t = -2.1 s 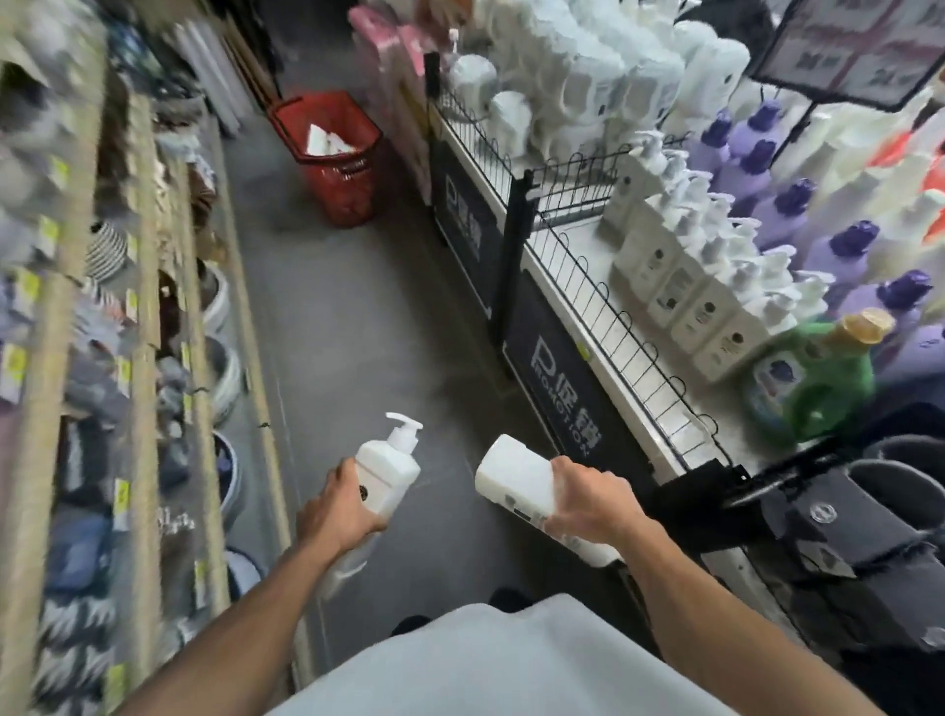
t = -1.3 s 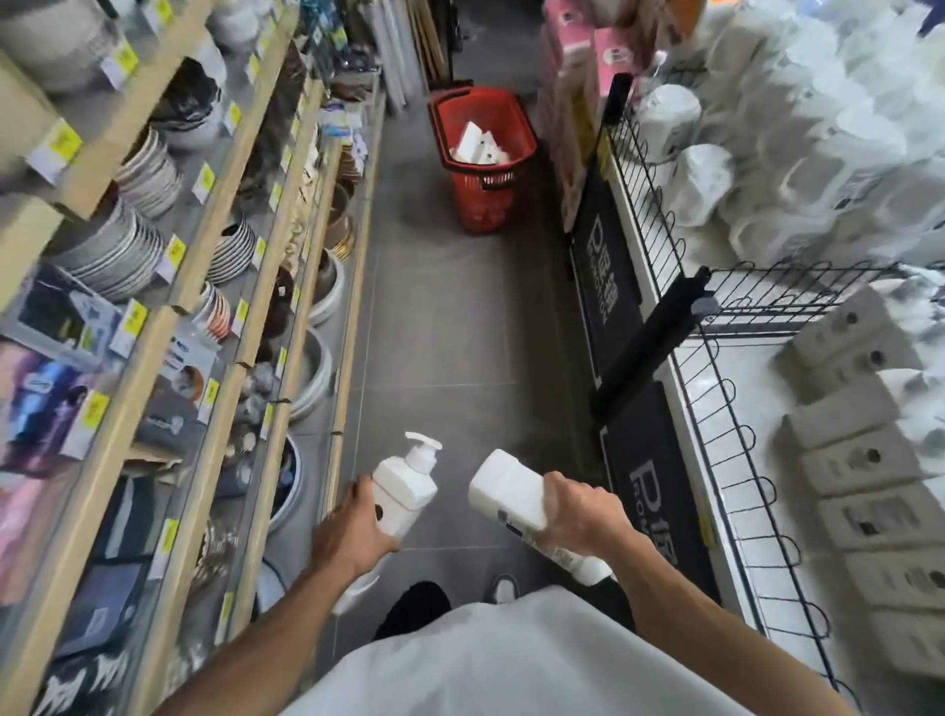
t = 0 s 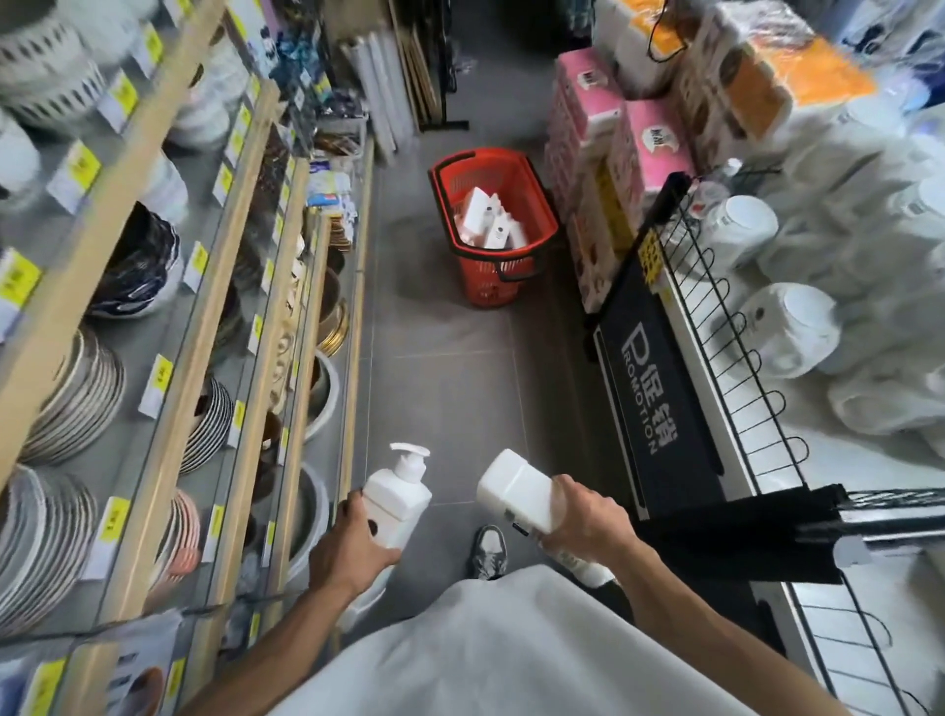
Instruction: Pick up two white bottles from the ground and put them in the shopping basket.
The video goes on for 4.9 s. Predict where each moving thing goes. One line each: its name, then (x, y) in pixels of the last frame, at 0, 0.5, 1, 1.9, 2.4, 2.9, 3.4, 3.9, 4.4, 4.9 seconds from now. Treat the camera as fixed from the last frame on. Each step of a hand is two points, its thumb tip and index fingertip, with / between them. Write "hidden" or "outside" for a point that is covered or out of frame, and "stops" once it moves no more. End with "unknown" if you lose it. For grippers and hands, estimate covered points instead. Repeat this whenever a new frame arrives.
white pump bottle: (387, 524) (395, 445) (397, 339) (401, 208) (419, 161) (428, 121) (451, 116) (502, 135) (510, 181) (511, 184)
white pump bottle: (537, 511) (522, 430) (507, 339) (504, 241) (514, 213) (498, 189) (494, 195) (517, 223) (522, 250) (518, 248)
left hand: (401, 552)/(364, 503) (407, 472)/(372, 430) (398, 354)/(376, 327) (404, 217)/(386, 186) (423, 167)/(409, 147) (426, 125)/(419, 108) (447, 117)/(445, 104) (492, 137)/(503, 122) (501, 178)/(518, 175) (506, 166)/(518, 165)
right hand: (536, 537)/(554, 489) (528, 436)/(544, 406) (501, 318)/(515, 301) (494, 199)/(508, 202) (506, 169)/(521, 168) (484, 134)/(503, 141) (486, 133)/(502, 151) (512, 175)/(531, 184) (517, 220)/(527, 216) (524, 198)/(534, 193)

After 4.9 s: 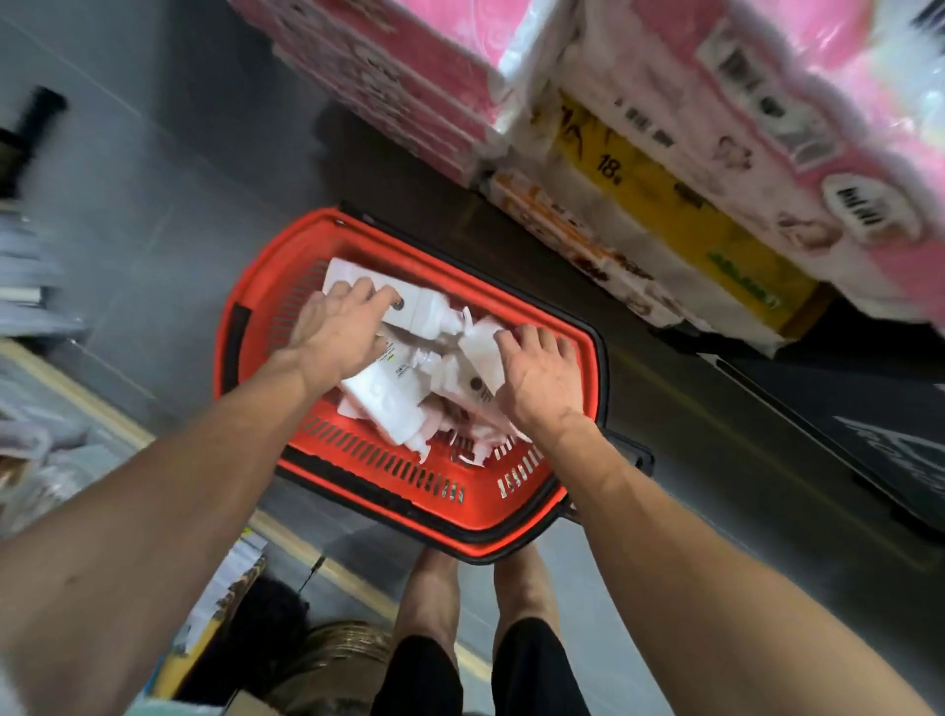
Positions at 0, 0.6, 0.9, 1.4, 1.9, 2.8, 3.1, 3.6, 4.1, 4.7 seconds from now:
left hand: (382, 338)/(392, 296) (355, 536)/(361, 429) (305, 609)/(335, 486) outside outside outside outside outside outside outside
right hand: (508, 387)/(504, 343) (577, 531)/(631, 426) outside/(676, 625) outside outside outside outside outside outside outside

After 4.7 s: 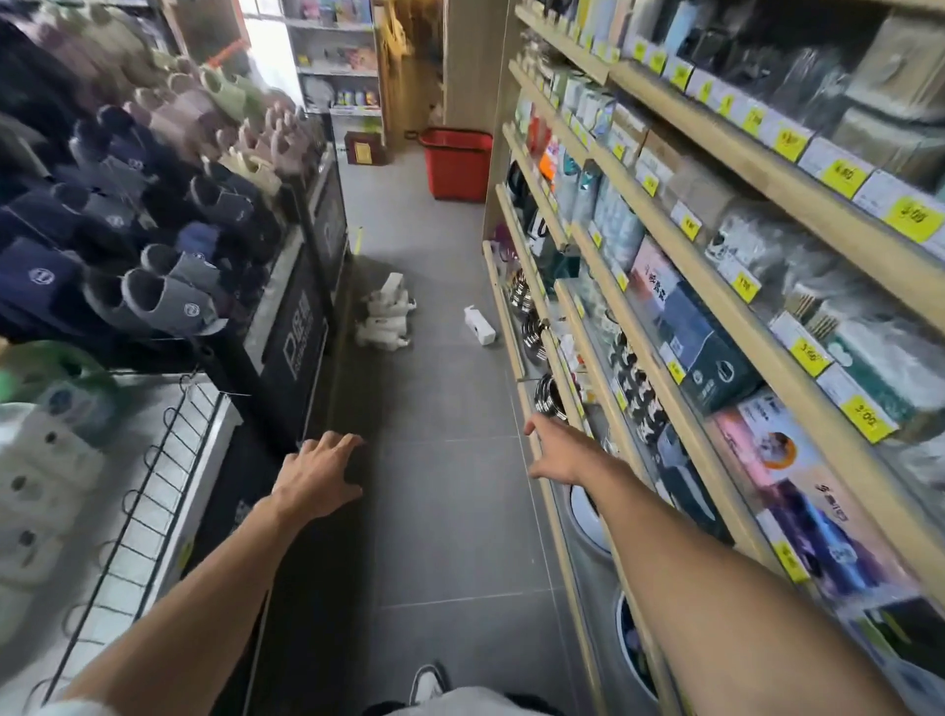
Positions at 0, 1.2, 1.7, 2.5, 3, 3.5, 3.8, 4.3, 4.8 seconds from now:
left hand: (362, 490)/(363, 435) (338, 327)/(337, 294) (329, 266)/(333, 238) (370, 236)/(377, 217) (366, 223)/(364, 210) (370, 207)/(372, 199) (385, 248)/(384, 243) (387, 326)/(387, 318) (374, 342)/(379, 336)
right hand: (531, 471)/(528, 435) (461, 313)/(456, 292) (423, 269)/(423, 252) (451, 235)/(455, 225) (441, 212)/(444, 205) (438, 201)/(444, 199) (453, 244)/(460, 242) (466, 314)/(476, 309) (468, 326)/(479, 319)

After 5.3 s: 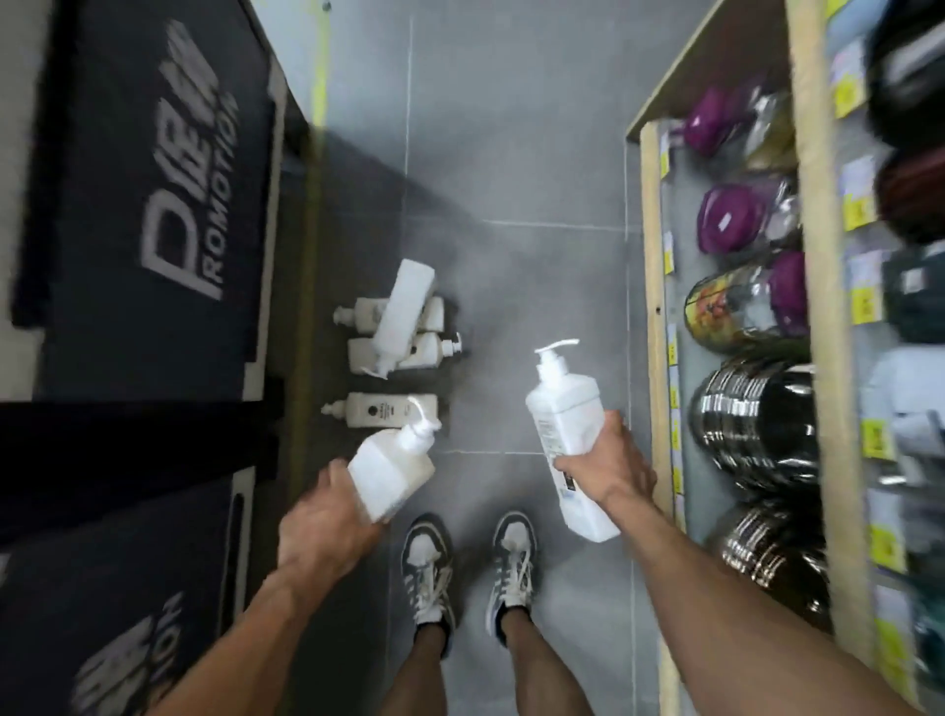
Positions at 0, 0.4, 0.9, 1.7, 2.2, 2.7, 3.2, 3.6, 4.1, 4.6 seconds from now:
white pump bottle: (381, 477) outside hidden hidden hidden hidden hidden hidden hidden hidden
white pump bottle: (573, 447) outside hidden hidden hidden hidden hidden hidden hidden hidden
left hand: (393, 523)/(349, 485) outside unknown
right hand: (553, 462)/(600, 428) outside unknown

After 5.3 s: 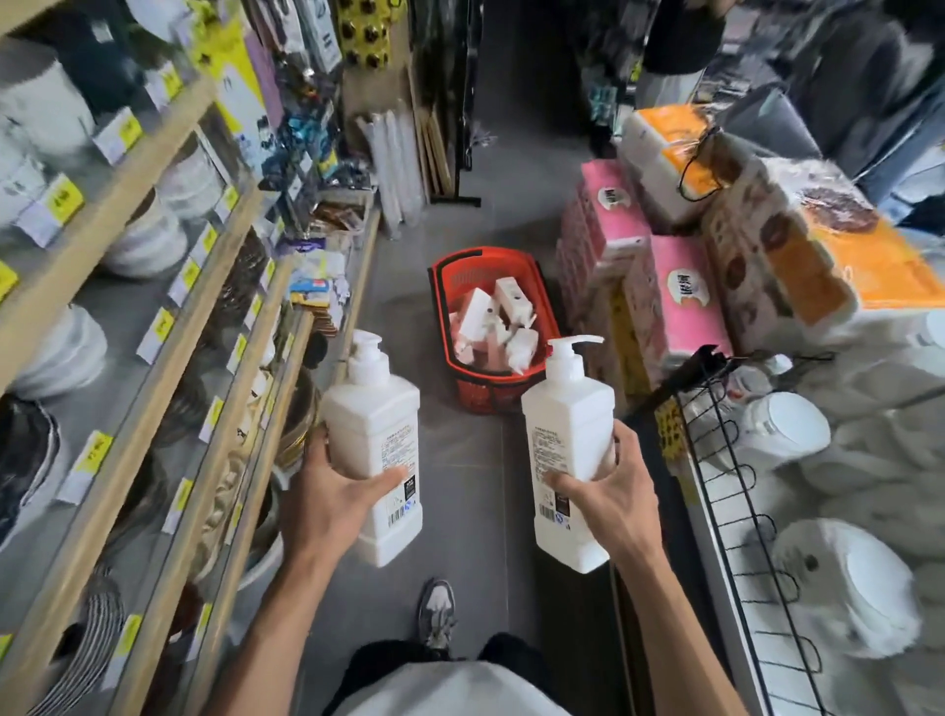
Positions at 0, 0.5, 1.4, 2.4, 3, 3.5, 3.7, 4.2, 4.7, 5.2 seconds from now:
white pump bottle: (372, 462) (392, 341) (398, 234) (476, 297) (485, 324) (485, 324) (485, 324) (485, 324) hidden hidden
white pump bottle: (570, 465) (551, 316) (507, 194) (496, 307) (501, 319) (501, 319) (501, 319) hidden hidden hidden
left hand: (406, 474)/(347, 436) (417, 313)/(373, 288) (419, 182)/(391, 167) (489, 264)/(474, 256) (492, 270)/(490, 263) (501, 250)/(509, 239) (508, 237)/(521, 227) (544, 226)/(570, 223) (574, 377)/(624, 390) (489, 685)/outside
right hand: (549, 479)/(597, 424) (533, 321)/(575, 289) (493, 193)/(525, 182) (487, 299)/(509, 311) (496, 305)/(512, 309) (530, 279)/(550, 282) (536, 270)/(562, 275) (533, 297)/(566, 319) (414, 512)/(412, 592) outside

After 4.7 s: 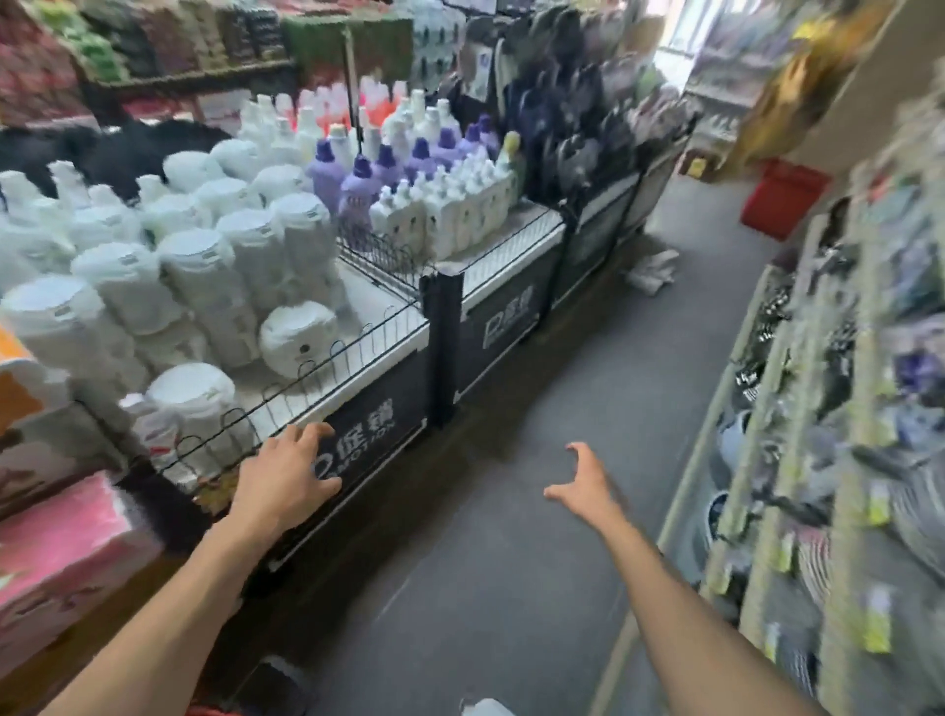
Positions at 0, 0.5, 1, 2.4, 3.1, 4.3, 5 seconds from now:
left hand: (343, 477)/(330, 429) (557, 371)/(564, 332) (626, 283)/(641, 252) (673, 195)/(681, 180) (681, 176)/(688, 164) (702, 144)/(702, 134) (697, 141)/(696, 133)
right hand: (541, 496)/(566, 452) (698, 433)/(730, 400) (700, 335)/(720, 305) (733, 220)/(739, 209) (736, 195)/(744, 183) (738, 154)/(748, 149) (762, 160)/(771, 157)

